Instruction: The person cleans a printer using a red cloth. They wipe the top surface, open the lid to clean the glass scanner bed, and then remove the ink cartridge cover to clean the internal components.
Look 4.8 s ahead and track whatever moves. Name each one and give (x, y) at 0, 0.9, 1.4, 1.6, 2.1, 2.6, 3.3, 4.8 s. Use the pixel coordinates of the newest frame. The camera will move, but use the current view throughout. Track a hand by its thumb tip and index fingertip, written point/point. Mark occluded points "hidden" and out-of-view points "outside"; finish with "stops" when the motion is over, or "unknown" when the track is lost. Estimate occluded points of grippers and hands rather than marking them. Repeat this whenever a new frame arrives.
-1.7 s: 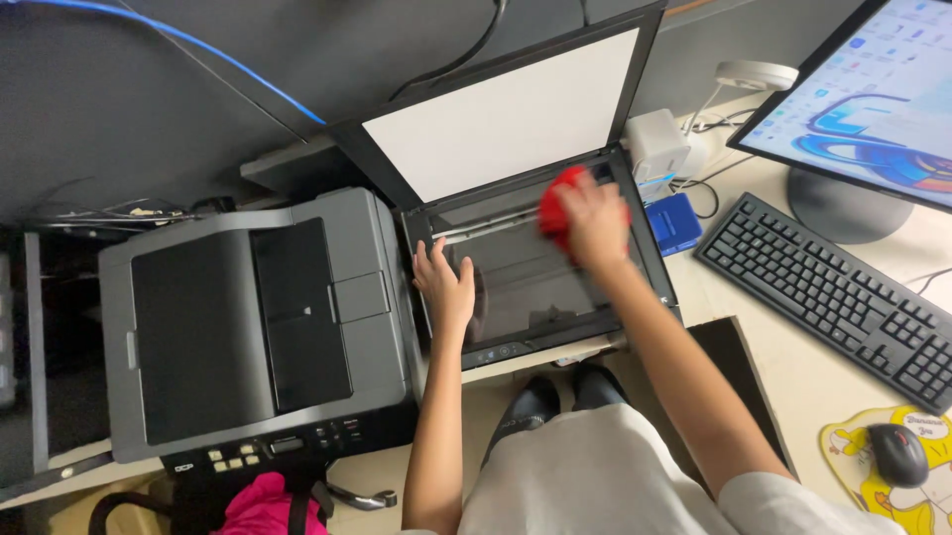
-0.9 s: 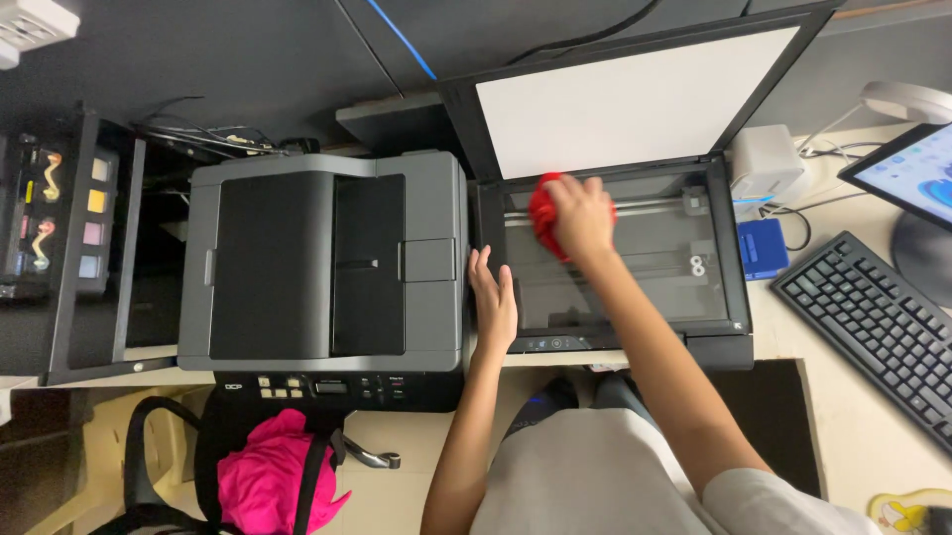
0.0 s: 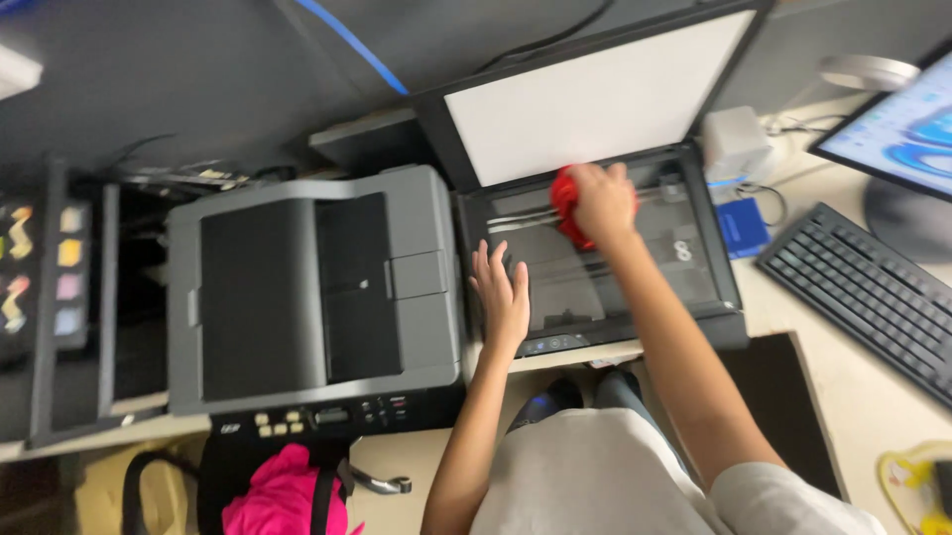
red cloth: (583, 205) (499, 221) (487, 229) (487, 219) (485, 221) (496, 245) (487, 217) (540, 332)
left hand: (522, 266)/(504, 244) (509, 275)/(483, 254) (482, 285)/(472, 268) (484, 285)/(475, 268) (487, 285)/(480, 268) (488, 284)/(481, 269) (480, 295)/(470, 276) (457, 359)/(458, 323)
right hand: (589, 198)/(571, 175) (489, 217)/(482, 200) (477, 226)/(458, 210) (474, 217)/(458, 197) (476, 219)/(458, 196) (502, 237)/(468, 227) (484, 219)/(459, 202) (532, 350)/(508, 343)

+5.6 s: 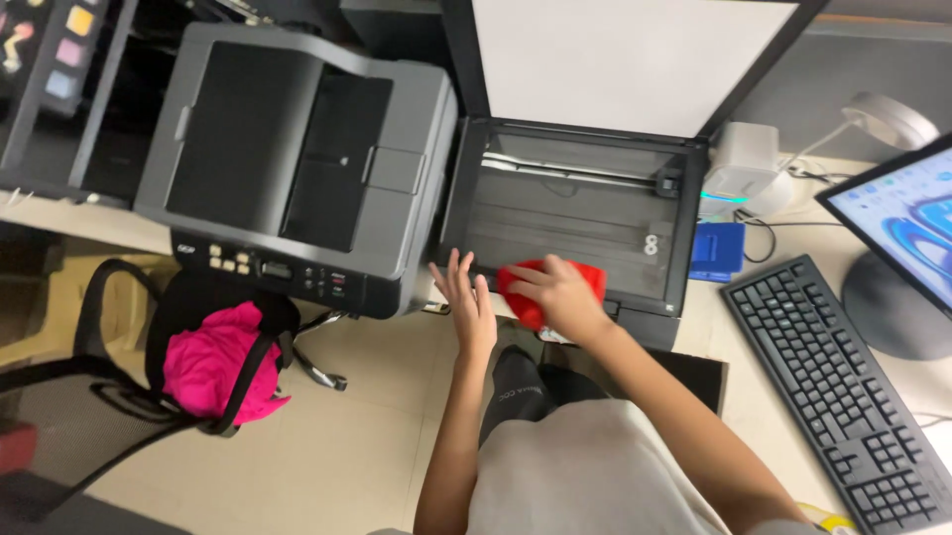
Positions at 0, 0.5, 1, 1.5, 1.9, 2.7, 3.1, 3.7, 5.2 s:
red cloth: (544, 290) (610, 287) (535, 229) (521, 249) (581, 184) (634, 223) (639, 230) (638, 219) (645, 296)
left hand: (481, 275)/(471, 253) (489, 278)/(471, 252) (480, 258)/(466, 231) (489, 226)/(479, 199) (518, 227)/(513, 200) (584, 228)/(589, 202) (592, 234)/(600, 207) (581, 232)/(586, 204) (587, 234)/(593, 211)
right hand: (538, 299)/(514, 283) (592, 308)/(579, 267) (527, 235)/(511, 206) (487, 253)/(477, 231) (570, 184)/(561, 151) (620, 219)/(623, 191) (642, 214)/(653, 207) (623, 208)/(617, 181) (636, 288)/(653, 256)

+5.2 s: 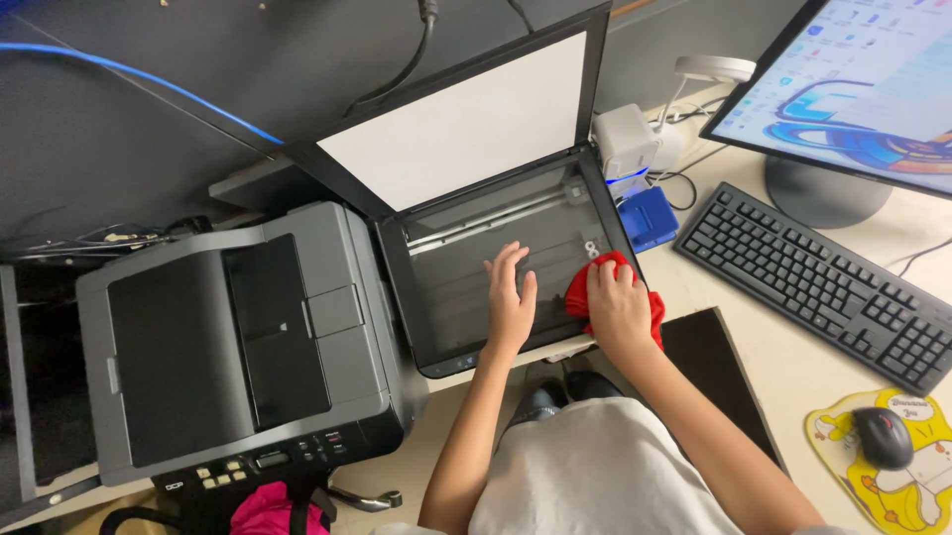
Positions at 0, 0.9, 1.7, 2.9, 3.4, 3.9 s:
red cloth: (610, 296) (575, 276) (575, 309) (605, 354) (590, 356) (622, 334)
left hand: (531, 272)/(525, 251) (527, 277)/(521, 255) (526, 276)/(521, 256) (545, 324)/(546, 311) (547, 354)/(552, 344) (529, 371)/(536, 363)
right hand: (599, 292)/(597, 258) (560, 278)/(549, 249) (561, 316)/(546, 284) (615, 360)/(588, 319) (590, 378)/(573, 337) (628, 328)/(622, 296)

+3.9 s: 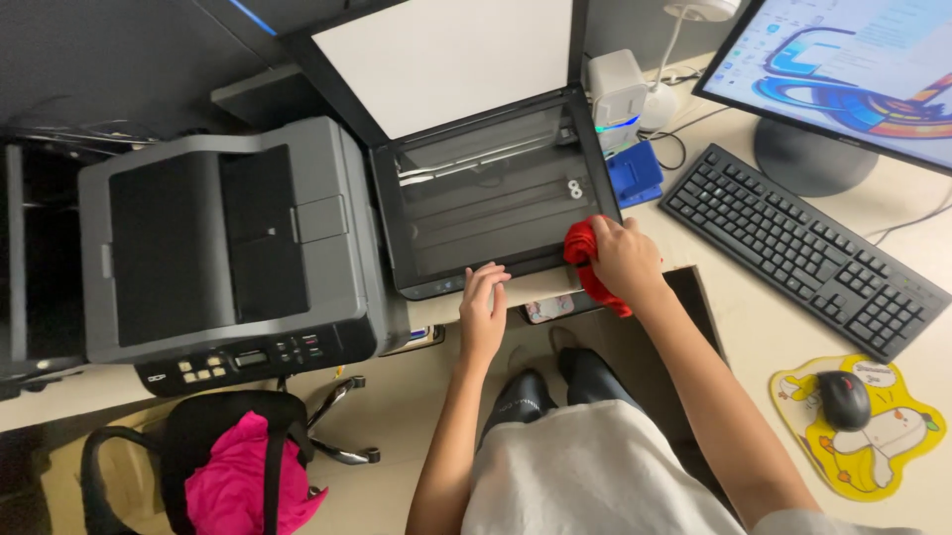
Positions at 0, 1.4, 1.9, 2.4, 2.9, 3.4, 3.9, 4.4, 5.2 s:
red cloth: (592, 262) (548, 277) (482, 287) (558, 264) (533, 296) (555, 279) (491, 298) (462, 286) (582, 263)
left hand: (498, 283)/(505, 276) (453, 283)/(456, 268) (448, 285)/(449, 267) (463, 276)/(467, 261) (481, 268)/(486, 253) (481, 266)/(486, 252) (464, 265)/(469, 250) (402, 289)/(391, 264) (505, 291)/(502, 260)
right hand: (598, 256)/(594, 224) (555, 287)/(549, 253) (482, 278)/(487, 258) (569, 279)/(563, 245) (537, 299)/(528, 262) (550, 277)/(554, 263) (493, 300)/(500, 255) (475, 301)/(464, 262) (603, 277)/(592, 241)

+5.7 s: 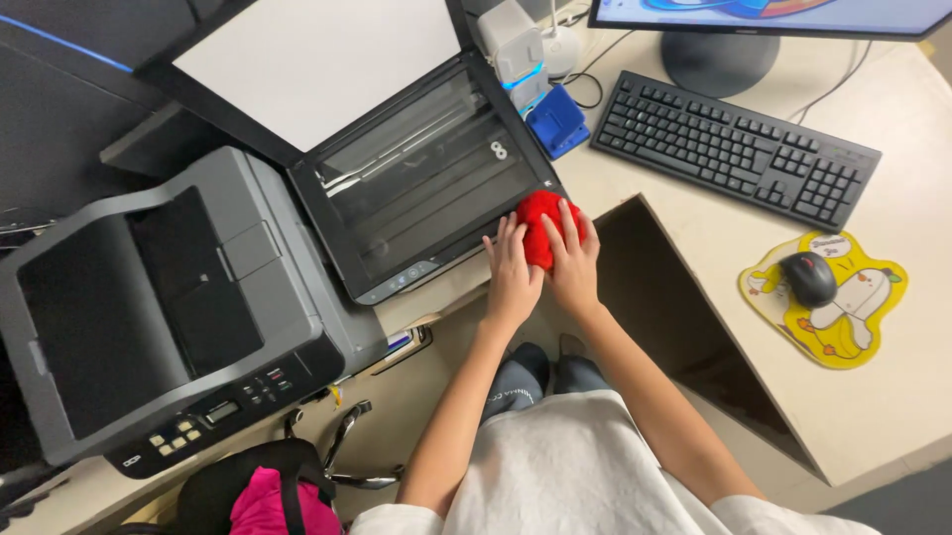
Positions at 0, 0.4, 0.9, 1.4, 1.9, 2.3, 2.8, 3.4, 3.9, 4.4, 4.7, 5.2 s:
red cloth: (546, 227) (563, 205) (551, 217) (555, 238) (556, 231) (554, 236) (592, 224) (612, 218) (620, 219) (552, 273) (594, 243) (547, 240)
black ink tank cover: (542, 207) (542, 207) (542, 207) (542, 207) (542, 207) (542, 207) (547, 215) (554, 243) (549, 250) (541, 259) (537, 264) (539, 267)
left hand: (537, 260)/(525, 222) (544, 253)/(533, 214) (528, 253)/(518, 222) (536, 252)/(519, 224) (527, 243)/(517, 218) (530, 253)/(516, 230) (548, 239)/(529, 203) (551, 248)/(538, 241) (549, 266)/(506, 253) (503, 259)/(531, 248) (512, 264)/(535, 251) (521, 262)/(538, 246)
right hand: (537, 256)/(544, 215) (567, 214)/(567, 194) (558, 222)/(550, 215) (556, 226)/(534, 227) (552, 221)/(534, 221) (555, 223)/(535, 225) (597, 221)/(591, 212) (618, 219)/(618, 203) (638, 210)/(648, 176) (557, 266)/(539, 246) (561, 251)/(551, 246) (548, 225)/(546, 197)

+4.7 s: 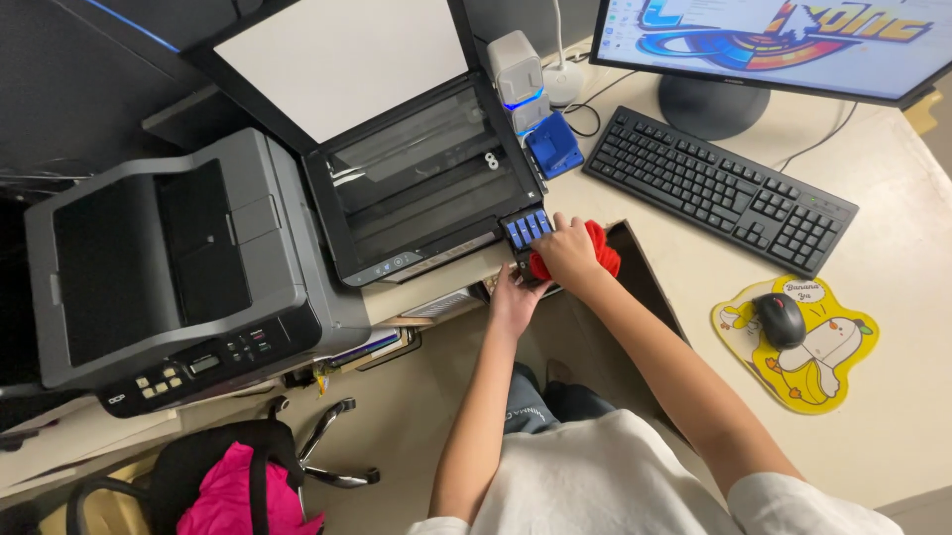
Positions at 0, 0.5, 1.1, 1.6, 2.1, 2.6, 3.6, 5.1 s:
red cloth: (580, 251) (537, 242) (552, 233) (559, 252) (584, 299) (567, 301) (633, 229) (557, 200)
left hand: (505, 263)/(529, 256) (512, 261)/(531, 250) (521, 267)/(530, 257) (527, 277)/(506, 259) (518, 282)/(532, 283) (559, 272)/(566, 259) (536, 231)/(537, 226) (528, 227)/(521, 209)
right hand: (548, 254)/(540, 249) (540, 228)/(542, 203) (534, 234)/(525, 226) (555, 248)/(564, 222) (631, 271)/(636, 266) (575, 299)/(579, 268) (655, 180)/(638, 174) (540, 221)/(527, 196)

